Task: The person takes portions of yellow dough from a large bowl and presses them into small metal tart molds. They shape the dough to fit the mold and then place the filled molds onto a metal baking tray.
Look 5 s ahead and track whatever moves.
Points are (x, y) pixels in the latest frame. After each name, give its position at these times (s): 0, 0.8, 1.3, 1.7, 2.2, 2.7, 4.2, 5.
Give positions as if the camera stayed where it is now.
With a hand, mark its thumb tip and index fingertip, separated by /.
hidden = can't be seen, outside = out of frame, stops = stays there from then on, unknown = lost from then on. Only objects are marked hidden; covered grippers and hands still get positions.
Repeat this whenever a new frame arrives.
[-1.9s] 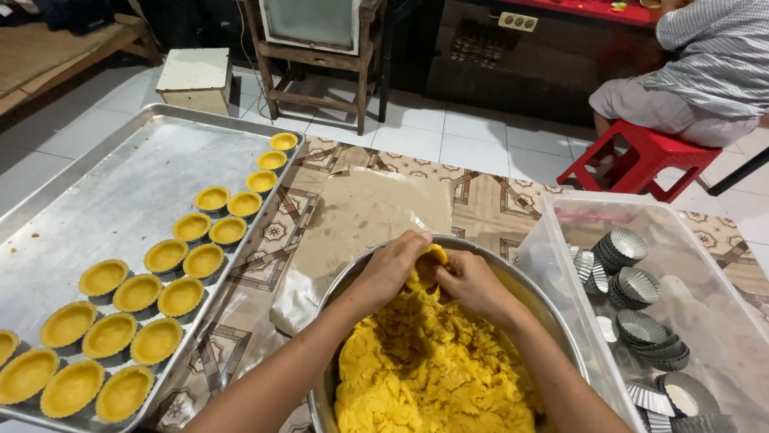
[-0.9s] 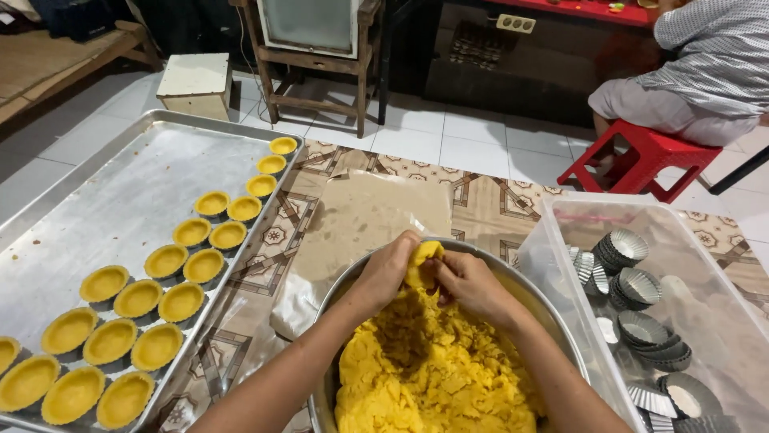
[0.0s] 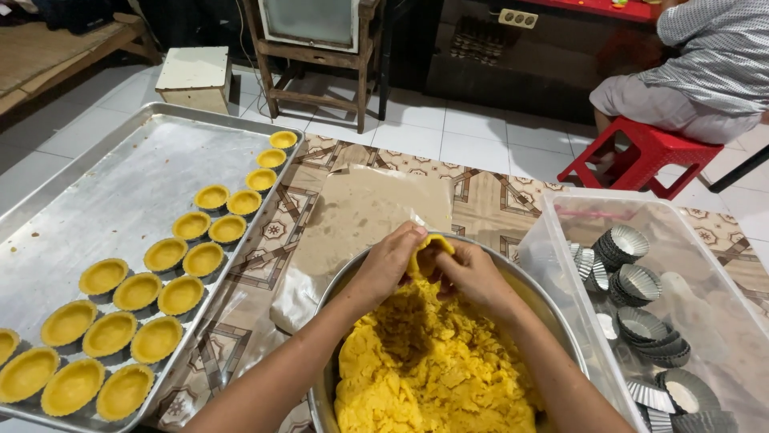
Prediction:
fluted tart mold lined with yellow dough: (431, 256) (435, 252) (435, 254) (416, 247) (412, 247) (411, 252) (425, 257) (420, 235)
left hand: (427, 229)/(432, 249) (425, 229)/(425, 252) (429, 231)/(424, 252) (408, 215)/(417, 247) (404, 215)/(417, 257) (410, 218)/(414, 264) (431, 221)/(433, 261) (415, 210)/(435, 228)
right hand: (433, 256)/(424, 263) (432, 250)/(424, 264) (422, 261)/(424, 269) (419, 258)/(418, 271) (415, 271)/(421, 271) (429, 250)/(427, 268) (437, 247)/(434, 256) (451, 231)/(427, 246)

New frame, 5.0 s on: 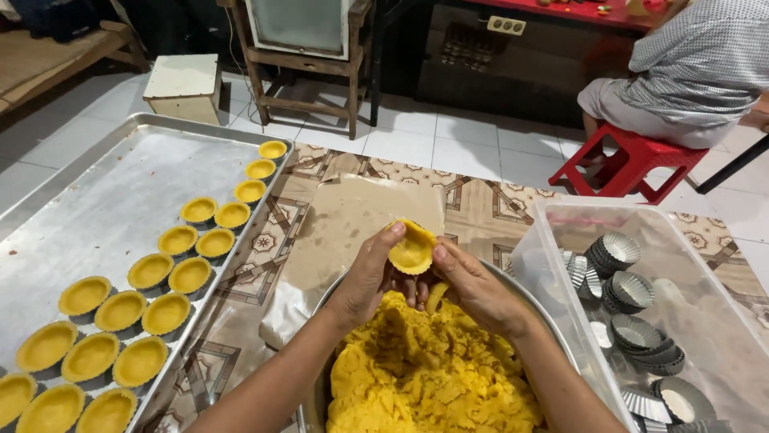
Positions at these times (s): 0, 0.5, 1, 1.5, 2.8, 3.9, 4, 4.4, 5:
fluted tart mold lined with yellow dough: (412, 248) (409, 257) (401, 255) (404, 243) (400, 252) (401, 255) (402, 255) (400, 264) (404, 270)
left hand: (407, 223)/(428, 240) (393, 220)/(409, 245) (373, 205)/(412, 245) (384, 220)/(405, 240) (379, 212)/(413, 249) (386, 216)/(408, 246) (386, 215)/(422, 240) (395, 226)/(411, 253) (396, 235)/(417, 266)
right hand: (444, 242)/(419, 258) (419, 256)/(413, 274) (426, 247)/(418, 270) (417, 259)/(419, 268) (423, 247)/(403, 269) (435, 247)/(420, 269) (431, 245)/(419, 262) (425, 261)/(420, 277) (430, 253)/(424, 260)

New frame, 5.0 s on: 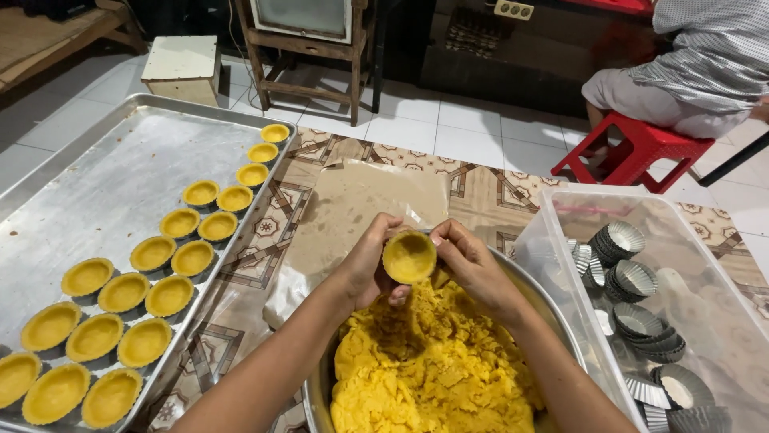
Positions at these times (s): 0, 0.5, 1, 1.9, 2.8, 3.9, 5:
fluted tart mold lined with yellow dough: (408, 256) (407, 256) (404, 243) (413, 240) (407, 261) (420, 267) (417, 268)
left hand: (401, 221)/(422, 252) (398, 205)/(421, 255) (386, 205)/(405, 235) (401, 204)/(418, 229) (403, 228)/(405, 274) (412, 220)/(440, 261) (415, 231)/(425, 277)
right hand: (435, 239)/(428, 247) (427, 251)/(425, 266) (436, 245)/(431, 245) (405, 257)/(402, 253) (440, 236)/(442, 248) (425, 256)/(422, 246) (421, 254)/(421, 245)

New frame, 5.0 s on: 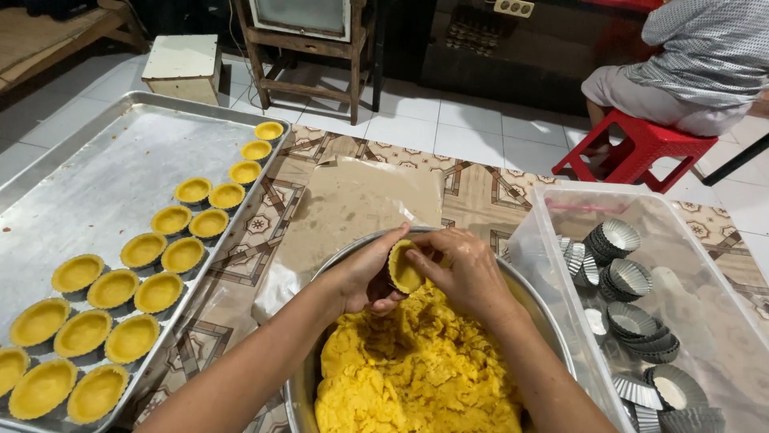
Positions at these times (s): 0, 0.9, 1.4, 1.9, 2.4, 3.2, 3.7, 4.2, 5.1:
fluted tart mold lined with yellow dough: (406, 266) (408, 258) (413, 251) (413, 247) (417, 246) (402, 245) (406, 250) (409, 252) (401, 258)
left hand: (405, 228)/(415, 275) (409, 216)/(418, 257) (409, 223)/(412, 245) (403, 226)/(419, 237) (411, 230)/(422, 233) (387, 197)/(421, 236) (402, 213)/(422, 242) (399, 211)/(419, 233) (400, 201)/(425, 244)
right hand: (410, 252)/(410, 243) (410, 245)/(412, 244) (423, 246)/(422, 249) (419, 244)/(424, 245) (415, 243)/(421, 246) (414, 246)/(425, 241) (411, 244)/(418, 242) (410, 236)/(418, 234) (399, 249)/(407, 245)

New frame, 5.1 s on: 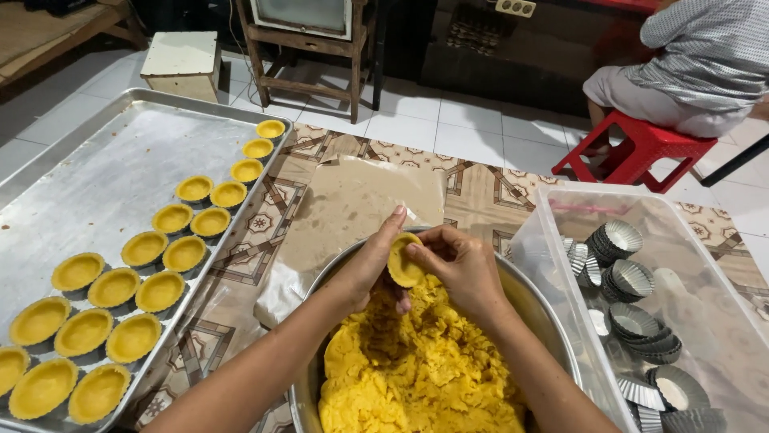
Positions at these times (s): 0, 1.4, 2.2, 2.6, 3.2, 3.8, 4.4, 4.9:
fluted tart mold lined with yellow dough: (405, 259) (394, 238) (402, 262) (404, 267) (411, 251) (400, 232) stops
left hand: (406, 201)/(428, 244) (372, 194)/(397, 232) (396, 217)/(408, 257) (408, 215)/(416, 253) (404, 219)/(422, 258) (387, 206)/(414, 228) (387, 201)/(413, 230) (388, 207)/(413, 225)
right hand: (404, 249)/(411, 245) (424, 237)/(418, 236) (437, 231)/(428, 247) (428, 240)/(425, 251) (457, 227)/(443, 224) (426, 244)/(418, 254) (441, 241)/(410, 227) (438, 249)/(402, 238)

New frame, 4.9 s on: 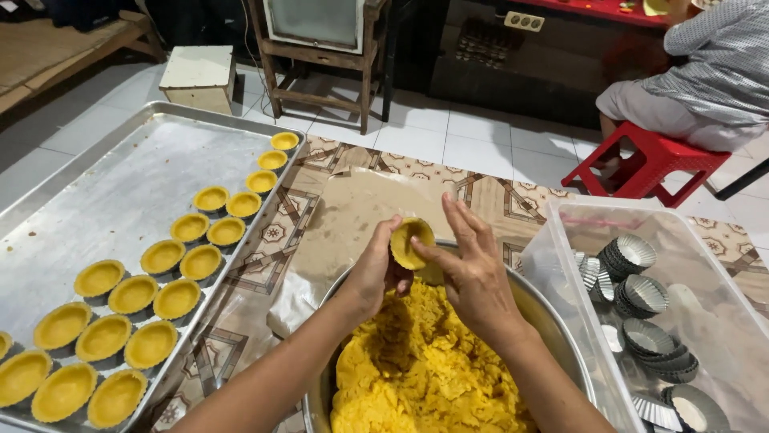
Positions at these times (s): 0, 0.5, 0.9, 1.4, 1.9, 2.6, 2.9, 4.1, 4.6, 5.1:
fluted tart mold lined with yellow dough: (412, 243) (414, 249) (415, 248) (414, 249) (423, 262) (428, 267) (429, 269) (239, 227) (19, 287) (52, 299)
left hand: (399, 219)/(423, 236) (402, 223)/(423, 239) (403, 220)/(424, 238) (399, 218)/(422, 240) (422, 228)/(438, 252) (430, 236)/(439, 258) (431, 236)/(437, 260) (232, 226)/(230, 228) outside (30, 284)/(25, 277)
right hand: (448, 261)/(413, 250) (441, 266)/(411, 256) (444, 256)/(415, 252) (432, 266)/(408, 259) (421, 262)/(428, 234) (416, 275)/(424, 258) (416, 264)/(426, 257) (459, 221)/(458, 230) unknown

